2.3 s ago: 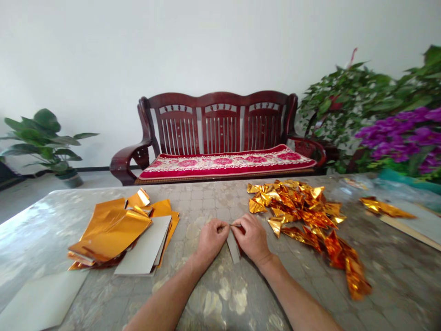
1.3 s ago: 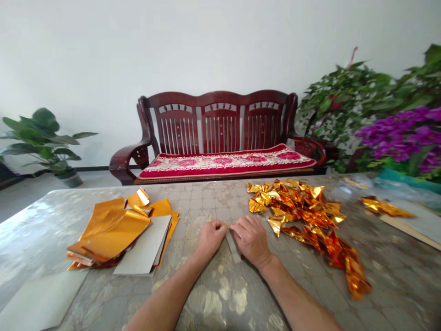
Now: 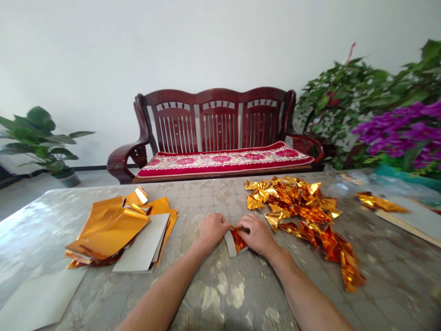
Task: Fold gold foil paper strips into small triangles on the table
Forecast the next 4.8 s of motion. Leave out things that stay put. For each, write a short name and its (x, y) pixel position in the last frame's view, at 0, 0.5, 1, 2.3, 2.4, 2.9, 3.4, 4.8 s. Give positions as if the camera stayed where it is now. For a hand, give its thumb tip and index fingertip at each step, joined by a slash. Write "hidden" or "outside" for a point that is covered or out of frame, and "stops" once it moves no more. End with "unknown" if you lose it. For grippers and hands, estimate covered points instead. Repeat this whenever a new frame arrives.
gold foil paper piece with white backing: (236, 241) (235, 241) (234, 240) (231, 240) (233, 239) (230, 233) (230, 233) (224, 229)
left hand: (223, 222)/(224, 227) (223, 220)/(224, 224) (224, 219)/(224, 222) (221, 228)/(228, 230) (225, 239)/(231, 242) (231, 242)/(230, 245) (231, 238)/(225, 237) (230, 255)/(233, 233)
right hand: (242, 229)/(236, 230) (241, 228)/(235, 232) (237, 229)/(234, 233) (237, 231)/(229, 237) (238, 231)/(228, 236) (236, 232)/(228, 233) (236, 231)/(228, 231) (232, 225)/(231, 228)

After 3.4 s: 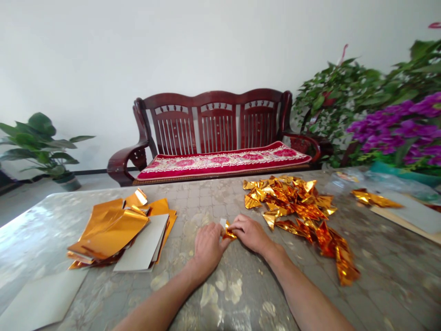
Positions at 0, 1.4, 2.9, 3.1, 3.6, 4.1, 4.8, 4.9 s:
gold foil paper piece with white backing: (228, 232) (222, 228) (224, 228) (224, 228) (222, 232) (222, 235) stops
left hand: (229, 237)/(223, 235) (228, 252)/(230, 231) (226, 247)/(229, 238) (219, 233)/(224, 238) (218, 233)/(217, 217) (219, 237)/(215, 224) (212, 231)/(215, 232) (211, 230)/(215, 232)
right hand: (234, 229)/(226, 230) (230, 224)/(229, 226) (235, 220)/(229, 216) (230, 222)/(225, 217) (229, 228)/(230, 223) (228, 233)/(228, 225) (230, 230)/(228, 231) (230, 230)/(228, 231)

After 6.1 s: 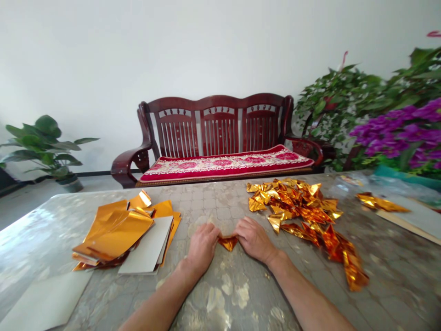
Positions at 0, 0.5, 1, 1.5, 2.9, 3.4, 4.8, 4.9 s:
gold foil paper piece with white backing: (228, 242) (228, 244) (228, 243) (229, 246) (229, 226) (229, 240) (225, 237) (220, 232)
left hand: (218, 235)/(220, 241) (215, 239)/(218, 245) (220, 239)/(217, 242) (221, 242)/(217, 241) (226, 238)/(229, 240) (218, 227)/(220, 215) (218, 225)/(216, 229) (212, 221)/(212, 225)
right hand: (235, 233)/(233, 238) (241, 238)/(233, 243) (236, 236)/(236, 239) (237, 238)/(238, 238) (229, 224)/(233, 235) (230, 232)/(238, 241) (228, 229)/(226, 231) (229, 228)/(226, 225)

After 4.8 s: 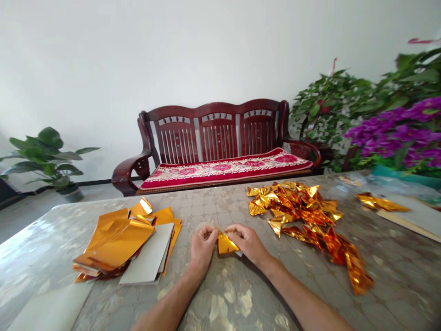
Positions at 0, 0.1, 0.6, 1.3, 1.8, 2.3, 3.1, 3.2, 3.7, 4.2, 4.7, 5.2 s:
gold foil paper piece with white backing: (226, 243) (221, 238) (224, 234) (227, 237) (225, 235) (225, 235) (228, 239) (227, 239) (226, 240) (224, 238) (226, 240) (228, 241)
left hand: (219, 230)/(217, 235) (213, 227)/(213, 231) (217, 231)/(212, 233) (219, 235)/(216, 237) (218, 233)/(213, 236) (216, 232)/(212, 235) (221, 235)/(214, 237) (221, 235)/(214, 237) (220, 234)/(213, 237) (218, 233)/(212, 234) (219, 236)/(215, 235) (218, 243)/(224, 241)
right hand: (229, 235)/(227, 237) (230, 233)/(227, 230) (236, 231)/(233, 224) (239, 230)/(233, 227) (238, 228)/(237, 233) (239, 228)/(233, 225) (238, 230)/(237, 232) (237, 230)/(237, 233) (236, 230)/(235, 237) (236, 233)/(234, 233) (238, 234)/(234, 235) (238, 236)/(232, 238)

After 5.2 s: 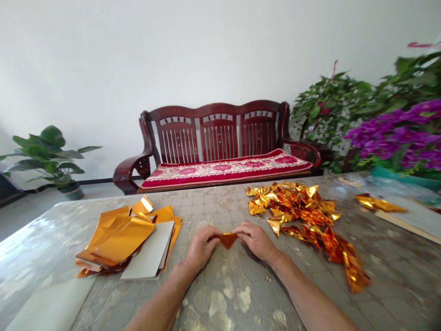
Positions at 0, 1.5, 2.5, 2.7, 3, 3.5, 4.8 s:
right hand: (238, 233)/(231, 235) (239, 236)/(228, 238) (239, 236)/(234, 242) (238, 238)/(232, 243) (237, 238)/(229, 242) (233, 241)/(227, 243) (229, 240)/(225, 243)

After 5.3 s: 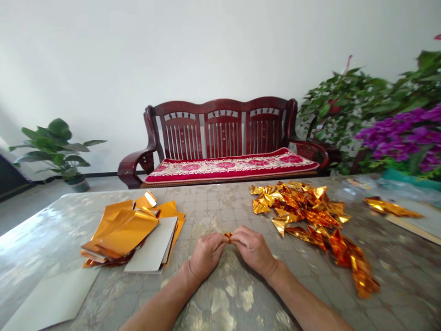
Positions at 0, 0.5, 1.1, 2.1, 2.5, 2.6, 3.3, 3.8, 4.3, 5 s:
left hand: (226, 241)/(230, 244) (223, 234)/(224, 229) (225, 237)/(227, 239) (223, 235)/(229, 235) (226, 238)/(227, 245) (226, 239)/(227, 246) (224, 242)/(230, 246) (221, 235)/(230, 230) stops
right hand: (233, 238)/(228, 243) (234, 236)/(226, 234) (234, 236)/(226, 235) (232, 236)/(227, 238) (232, 237)/(228, 240) (233, 237)/(228, 241) (232, 235)/(227, 242) (236, 234)/(229, 227) (237, 235)/(232, 235) (237, 234)/(230, 235)

